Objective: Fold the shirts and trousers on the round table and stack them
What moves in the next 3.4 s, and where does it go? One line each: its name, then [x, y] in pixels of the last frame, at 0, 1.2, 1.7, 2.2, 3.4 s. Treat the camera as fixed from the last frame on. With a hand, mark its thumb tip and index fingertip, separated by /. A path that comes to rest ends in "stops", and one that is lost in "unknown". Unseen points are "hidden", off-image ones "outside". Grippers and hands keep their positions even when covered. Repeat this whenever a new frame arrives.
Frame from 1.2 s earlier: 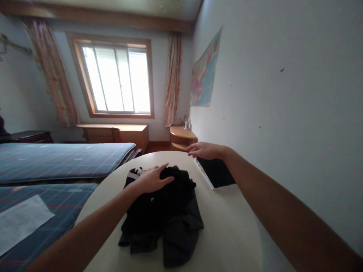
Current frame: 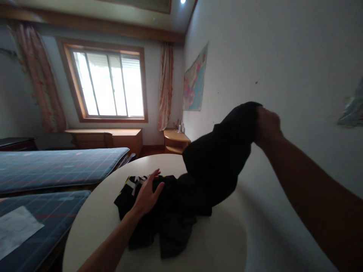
black garment with red logo: hidden [203, 122] [187, 101] [155, 134] [158, 195]
white shirt: [196, 174] [196, 174] [196, 174] [196, 174] [203, 168]
left hand: [163, 184]/[160, 170] [169, 82]/[169, 93] [183, 106]/[178, 93] [152, 134]/[151, 133] [151, 184]/[153, 184]

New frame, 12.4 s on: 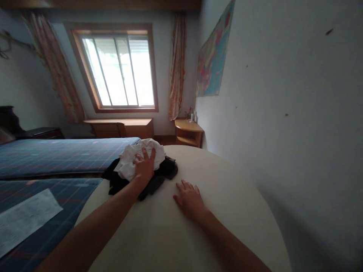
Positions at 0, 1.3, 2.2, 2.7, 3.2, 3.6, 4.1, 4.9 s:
white shirt: [141, 158] [148, 164] [143, 155] [135, 144] [134, 145] [133, 147] [127, 156] [127, 156]
pile of dark clothes: [149, 178] [132, 155] [130, 157] [144, 163] stops
left hand: [153, 168]/[154, 149] [149, 177]/[140, 154] [142, 153]/[135, 147] [127, 142]/[119, 138] unknown
right hand: [176, 194]/[176, 183] [158, 191]/[162, 175] [174, 188]/[173, 181] [174, 188]/[173, 182] [175, 187]/[174, 182] [181, 187]/[180, 183] [179, 191]/[183, 179] [187, 193]/[192, 180]

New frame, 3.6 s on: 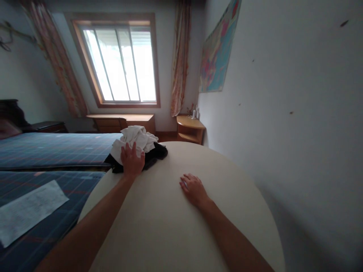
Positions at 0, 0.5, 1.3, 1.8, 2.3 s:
white shirt: [134, 143] [129, 151] stops
left hand: [143, 153]/[135, 143] [175, 187]/[176, 177] [177, 190]/[177, 179] [158, 170]/[157, 161] [146, 166]/[146, 159]
right hand: [181, 182]/[180, 178] [180, 186]/[184, 175] [187, 188]/[192, 176] unknown

